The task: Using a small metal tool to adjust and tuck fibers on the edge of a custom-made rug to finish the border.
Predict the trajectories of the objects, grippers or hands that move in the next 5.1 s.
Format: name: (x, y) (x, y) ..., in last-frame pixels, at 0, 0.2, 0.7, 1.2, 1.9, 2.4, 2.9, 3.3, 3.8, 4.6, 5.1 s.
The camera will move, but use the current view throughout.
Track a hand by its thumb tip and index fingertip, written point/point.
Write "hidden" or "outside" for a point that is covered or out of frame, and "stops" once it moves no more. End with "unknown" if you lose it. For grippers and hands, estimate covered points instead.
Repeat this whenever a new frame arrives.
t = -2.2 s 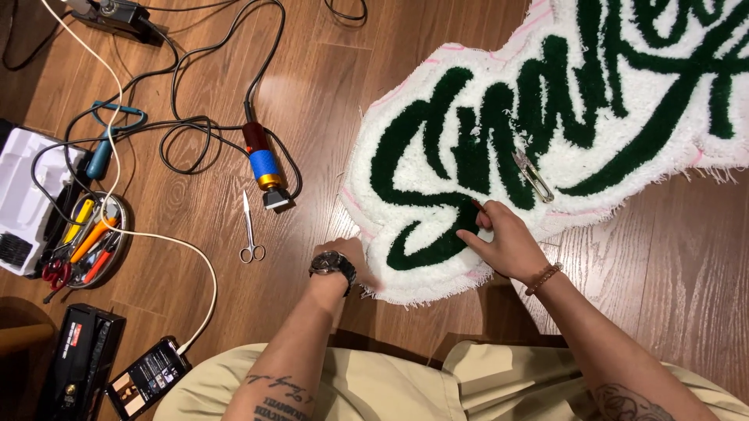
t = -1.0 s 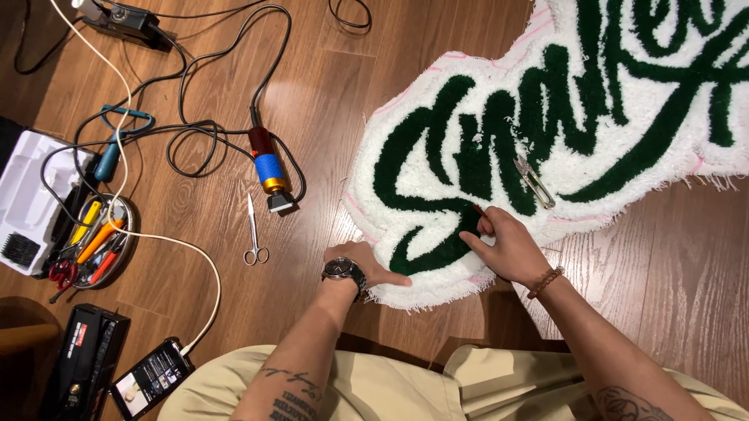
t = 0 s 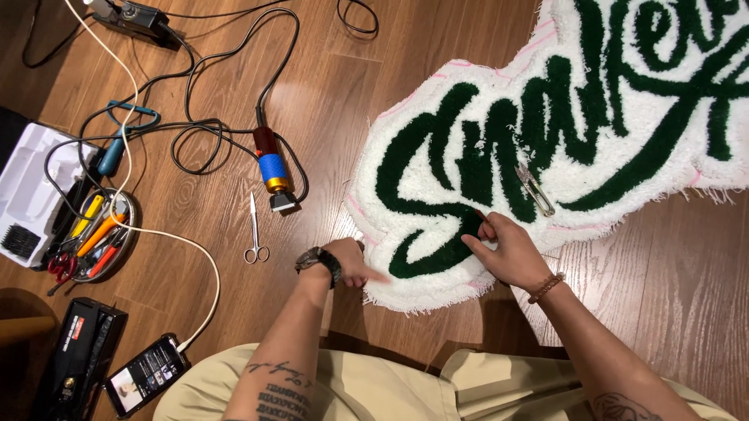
white tufted rug with green lettering: (576, 133) (576, 133) (576, 133) (576, 133) (576, 133) (576, 136) (576, 129) (579, 147) (589, 166) (581, 157) (581, 156)
thin gold tweezers: (483, 218) (483, 217) (482, 218) (483, 220) hidden hidden hidden (461, 253) (506, 184) (509, 204) (500, 212)
left hand: (386, 283)/(360, 282) (388, 282)/(358, 284) (413, 289)/(367, 277) (420, 289)/(369, 277) (385, 286)/(372, 278) (389, 294)/(365, 269) (390, 308)/(412, 267) (398, 293)/(428, 270) (424, 224)/(428, 230) (425, 196)/(430, 198) (437, 194)/(430, 142)
right hand: (468, 241)/(489, 243) (470, 237)/(490, 243) (468, 239)/(491, 245) (470, 241)/(491, 246) (443, 306)/(449, 298) (435, 294)/(443, 293) (449, 282)/(446, 283) (470, 285)/(485, 274) (482, 225)/(516, 209) (500, 218)/(493, 197) (485, 225)/(482, 209)

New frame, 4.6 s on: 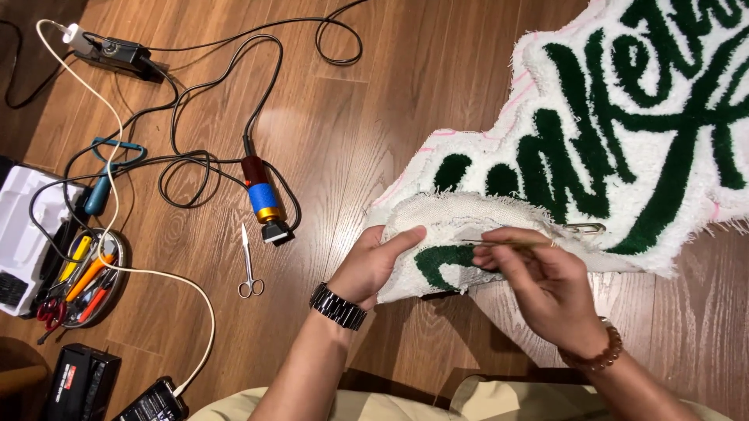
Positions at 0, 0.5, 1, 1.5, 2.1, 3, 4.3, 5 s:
thin gold tweezers: (506, 243) (496, 253) (498, 244) (502, 251) (502, 254) (498, 259) stops
left hand: (416, 234)/(422, 232) (427, 238)/(418, 182) (411, 262)/(444, 240) (440, 261)/(442, 228) (440, 261)/(442, 229) (443, 263)/(445, 231) (446, 267)/(450, 234) (445, 269)/(451, 237)
right hand: (497, 259)/(488, 236) (481, 267)/(476, 251) (481, 257)/(481, 238) (480, 260)/(482, 246) (478, 262)/(481, 253) (474, 265)/(475, 255) stops

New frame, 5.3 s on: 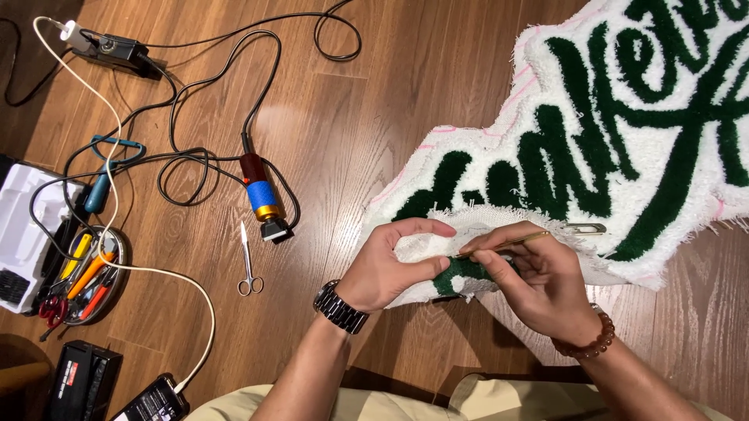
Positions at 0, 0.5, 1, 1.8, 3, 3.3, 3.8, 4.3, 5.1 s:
thin gold tweezers: (503, 244) (534, 228) (551, 225) (567, 205) (498, 272) (497, 274) (495, 284) (545, 262) (517, 236)
silver thread snips: (584, 228) (584, 228) (584, 228) (584, 228) (584, 228) (584, 228) (584, 228) (584, 228) (566, 221)
left hand: (446, 265)/(450, 232) (441, 266)/(448, 240) (445, 266)/(449, 240) (440, 261)/(441, 240) (441, 261)/(443, 237) (442, 260)/(442, 236) (442, 262)/(442, 236) (441, 262)/(442, 235) (433, 276)/(439, 252)
right hand: (482, 258)/(481, 246) (507, 242)/(515, 225) (527, 234)/(524, 220) (557, 211)/(528, 203) (469, 280)/(474, 268) (468, 279)/(475, 267) (461, 282)/(468, 270) (494, 254)/(505, 249) (562, 229)/(559, 208)

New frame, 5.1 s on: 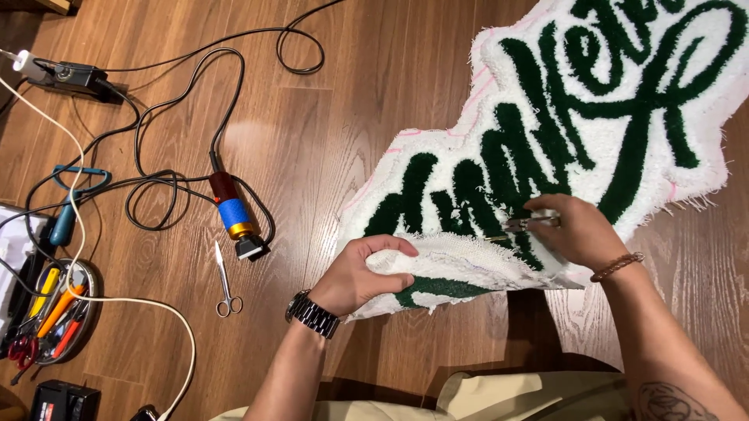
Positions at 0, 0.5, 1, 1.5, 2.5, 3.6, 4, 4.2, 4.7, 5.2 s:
silver thread snips: (532, 221) (540, 200) (454, 265) (440, 261) (451, 264) (435, 260) (434, 257) (438, 252) (435, 259) (435, 262)
left hand: (408, 284)/(412, 261) (412, 271)/(411, 254) (413, 271)/(420, 253) stops
right hand: (530, 228)/(526, 209) (535, 207)/(529, 188) (449, 276)/(444, 260) (447, 272)/(442, 260) (441, 273)/(439, 254) (442, 272)/(431, 256) (443, 269)/(432, 256) (445, 265)/(439, 254) (443, 274)/(434, 259) (445, 273)/(430, 255)

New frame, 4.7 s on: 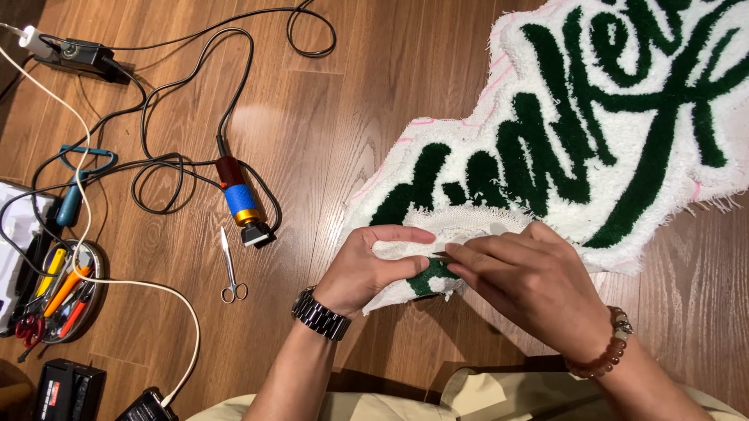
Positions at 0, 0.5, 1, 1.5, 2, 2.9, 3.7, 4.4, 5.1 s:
silver thread snips: (448, 256) (447, 259) (449, 252) (447, 257) (450, 252) (454, 256) (477, 246) (473, 264) (495, 248)
right hand: (455, 272)/(446, 256) (457, 271)/(442, 252) (461, 267)/(448, 251) (456, 272)/(443, 252) (462, 264)/(447, 249) (460, 271)/(442, 252) (455, 274)/(463, 233) (463, 276)/(455, 260) (482, 248)/(467, 238)

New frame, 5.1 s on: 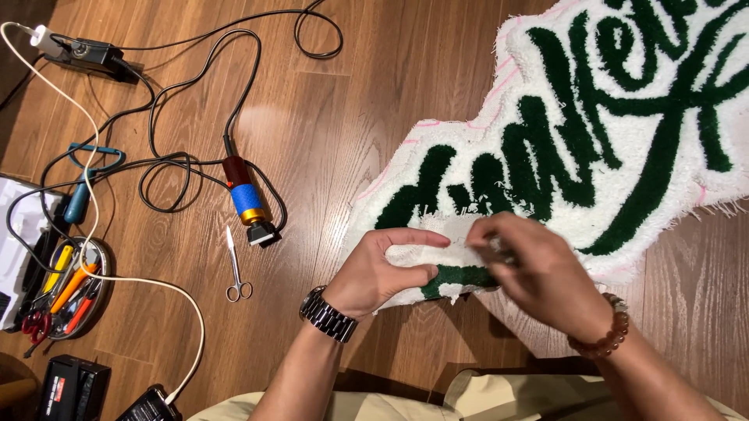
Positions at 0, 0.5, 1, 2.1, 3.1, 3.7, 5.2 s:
white tufted rug with green lettering: (568, 172) (568, 174) (567, 177) (552, 173) (553, 175) (551, 148) (551, 148)
silver thread snips: (501, 249) (512, 259) (524, 269) (504, 344) (453, 295) (430, 259) (444, 252)
left hand: (433, 276)/(444, 245) (441, 276)/(449, 251) (397, 294)/(402, 312) (355, 276)/(364, 277) (379, 285)/(362, 290) (367, 277)/(341, 272) (360, 291)/(332, 278)
right hand: (488, 249)/(473, 238) (485, 281)/(488, 217) (484, 263)/(498, 253) (444, 352)/(464, 327) (434, 318)/(430, 272) (412, 283)/(420, 241) (426, 264)/(427, 242)

